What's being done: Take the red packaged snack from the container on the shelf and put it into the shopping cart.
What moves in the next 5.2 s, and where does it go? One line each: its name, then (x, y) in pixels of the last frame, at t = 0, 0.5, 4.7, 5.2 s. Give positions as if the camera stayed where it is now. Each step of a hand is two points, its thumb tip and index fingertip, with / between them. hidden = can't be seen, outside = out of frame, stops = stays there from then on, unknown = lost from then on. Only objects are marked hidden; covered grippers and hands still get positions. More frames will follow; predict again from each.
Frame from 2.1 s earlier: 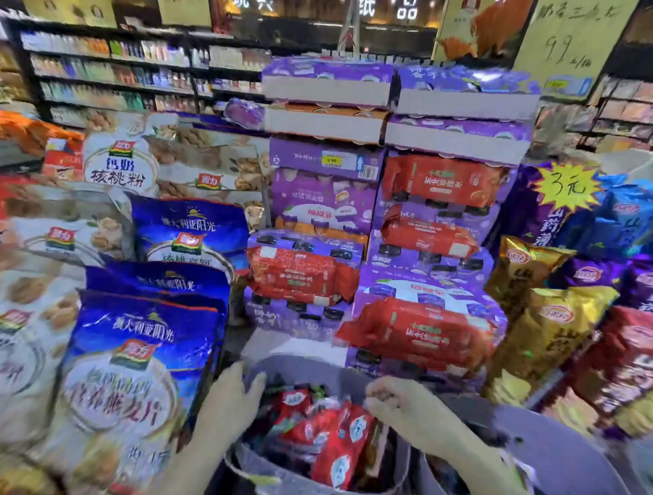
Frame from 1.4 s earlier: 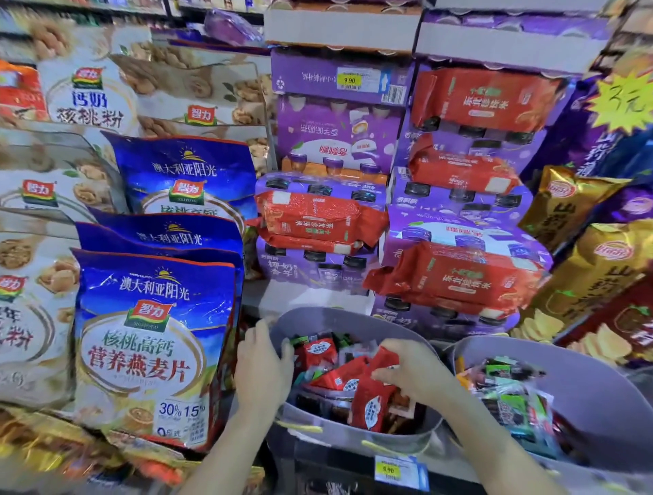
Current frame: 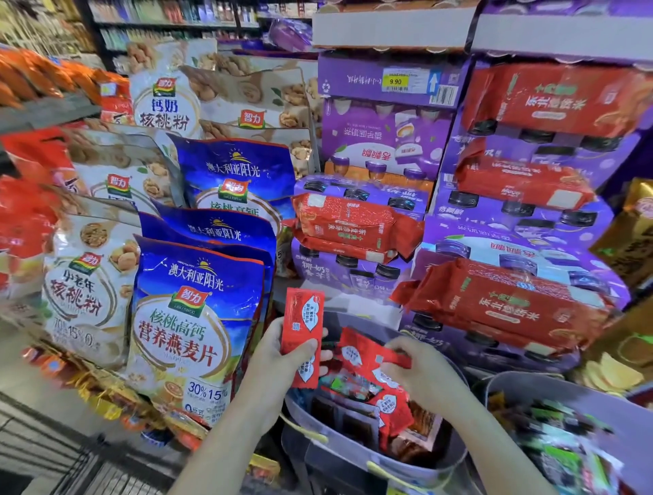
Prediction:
bunch of red snack packets: (315, 341) (323, 349) hidden outside
right hand: (384, 365)/(381, 361) (341, 361)/(329, 345) (120, 479)/(127, 473) outside

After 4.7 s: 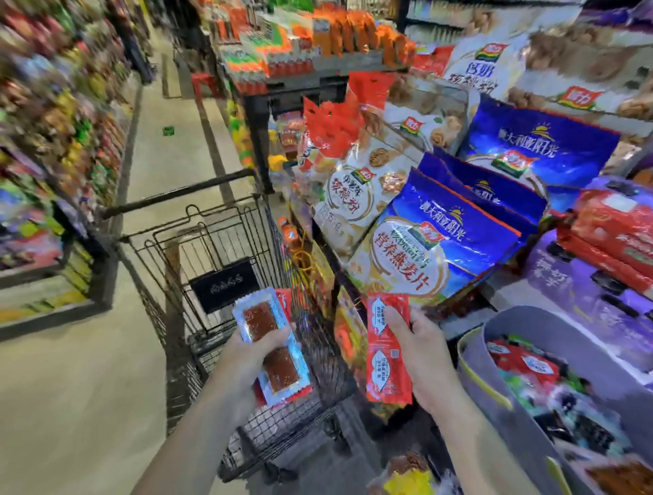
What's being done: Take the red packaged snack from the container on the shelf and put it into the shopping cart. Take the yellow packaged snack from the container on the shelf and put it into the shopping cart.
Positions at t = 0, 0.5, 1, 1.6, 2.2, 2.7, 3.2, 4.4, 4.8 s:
bunch of red snack packets: hidden (192, 370) (218, 354) (229, 392) (230, 386) (230, 388) (230, 388) hidden hidden
red snack packet: (389, 349) (267, 349) (252, 334) (248, 381) (251, 378) (253, 378) (253, 378) hidden hidden
right hand: (383, 307)/(375, 309) (260, 315)/(259, 327) (248, 316)/(245, 321) (244, 369)/(244, 376) (247, 376)/(250, 366) (262, 366)/(267, 357) (258, 388)/(272, 367) (600, 452)/(618, 435) (638, 490)/(620, 443)

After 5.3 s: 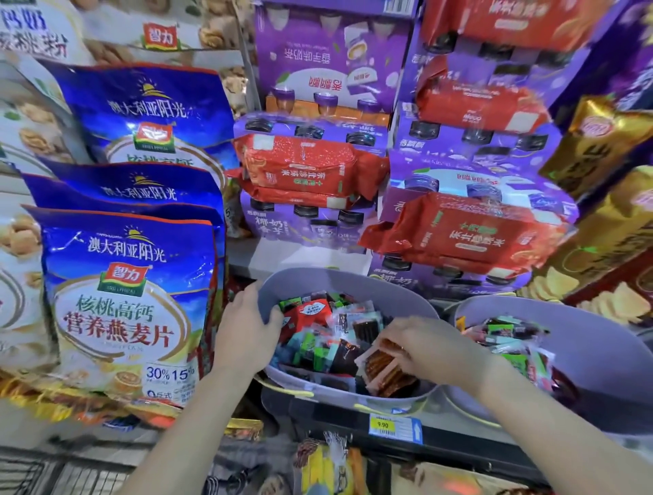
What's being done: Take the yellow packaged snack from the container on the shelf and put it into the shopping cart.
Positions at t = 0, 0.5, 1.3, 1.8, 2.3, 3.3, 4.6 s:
bunch of yellow and pink snack packets: hidden (358, 314) (317, 306) (321, 303) (305, 307) (309, 311) (280, 294)
left hand: (274, 307)/(265, 285) (360, 314)/(353, 289) (316, 295)/(322, 287) (327, 281)/(328, 277) (310, 293)/(308, 282) (318, 296)/(311, 285) (283, 276)/(284, 266)
right hand: (396, 350)/(377, 337) (364, 307)/(356, 301) (396, 353)/(388, 354) (375, 305)/(374, 302) (384, 356)/(378, 339) (360, 330)/(362, 323) (366, 343)/(365, 335)

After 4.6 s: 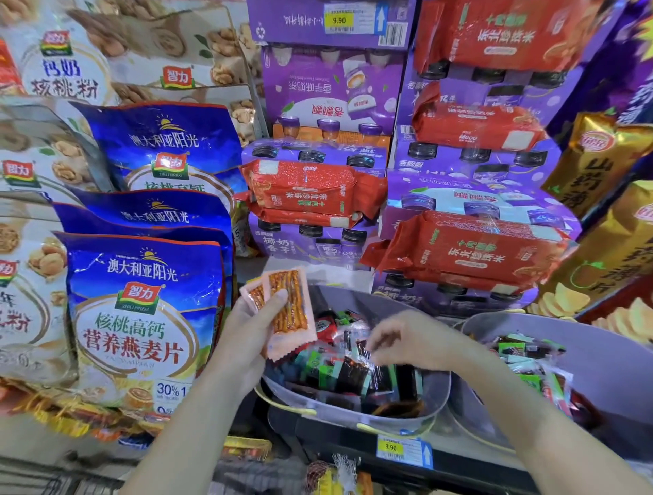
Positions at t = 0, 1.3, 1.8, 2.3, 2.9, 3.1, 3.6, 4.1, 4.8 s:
bunch of yellow and pink snack packets: (283, 311) hidden outside outside outside outside outside outside outside
yellow snack packet: hidden (354, 337) (153, 445) outside outside outside outside outside outside
right hand: (369, 361)/(368, 352) (352, 311)/(336, 318) (118, 434)/(117, 442) outside outside outside outside outside outside

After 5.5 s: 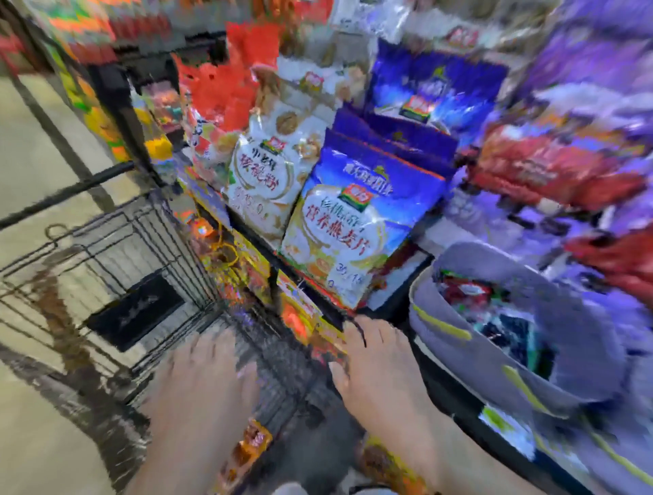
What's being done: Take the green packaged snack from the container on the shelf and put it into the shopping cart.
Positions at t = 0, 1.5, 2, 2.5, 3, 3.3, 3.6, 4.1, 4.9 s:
bunch of green snack packets: hidden (514, 304) (489, 257) (473, 270) (503, 287) (471, 258) (466, 255) (495, 264) (474, 259)
left hand: (259, 366)/(232, 329) (505, 271)/(494, 258) (502, 242)/(487, 248) (476, 261)/(484, 254) (516, 274)/(510, 260) (477, 247)/(476, 234) (474, 243)/(473, 230) (516, 244)/(499, 231) (490, 256)/(479, 242)
right hand: (330, 362)/(345, 320) (537, 308)/(544, 305) (512, 331)/(534, 329) (536, 332)/(548, 323) (517, 282)/(518, 275) (486, 315)/(494, 313) (484, 333)/(499, 328) (538, 283)/(544, 267) (501, 335)/(514, 323)

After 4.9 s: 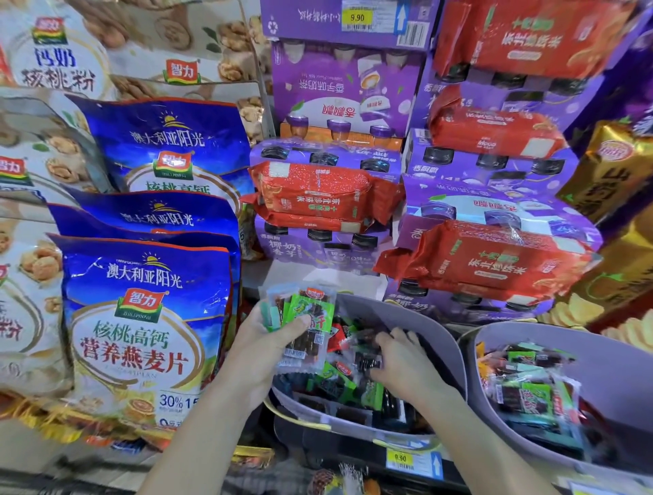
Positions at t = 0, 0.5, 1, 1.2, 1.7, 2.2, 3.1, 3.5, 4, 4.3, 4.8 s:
bunch of green snack packets: (301, 327) (309, 325) (320, 331) (303, 326) (301, 324) (298, 321) outside hidden outside outside outside
pair of green snack packets: hidden hidden (389, 387) (386, 386) (391, 366) (384, 344) (215, 447) outside outside outside outside
left hand: (313, 320)/(300, 300) (319, 318)/(309, 296) (330, 329)/(315, 304) (316, 325)/(302, 301) (312, 322)/(298, 300) (311, 319)/(296, 298) outside unknown
right hand: (369, 370)/(376, 347) (381, 334)/(385, 321) (360, 314)/(369, 313) (375, 366)/(395, 355) (391, 355)/(393, 350) (397, 343)/(389, 333) (239, 409)/(221, 391) outside outside outside outside

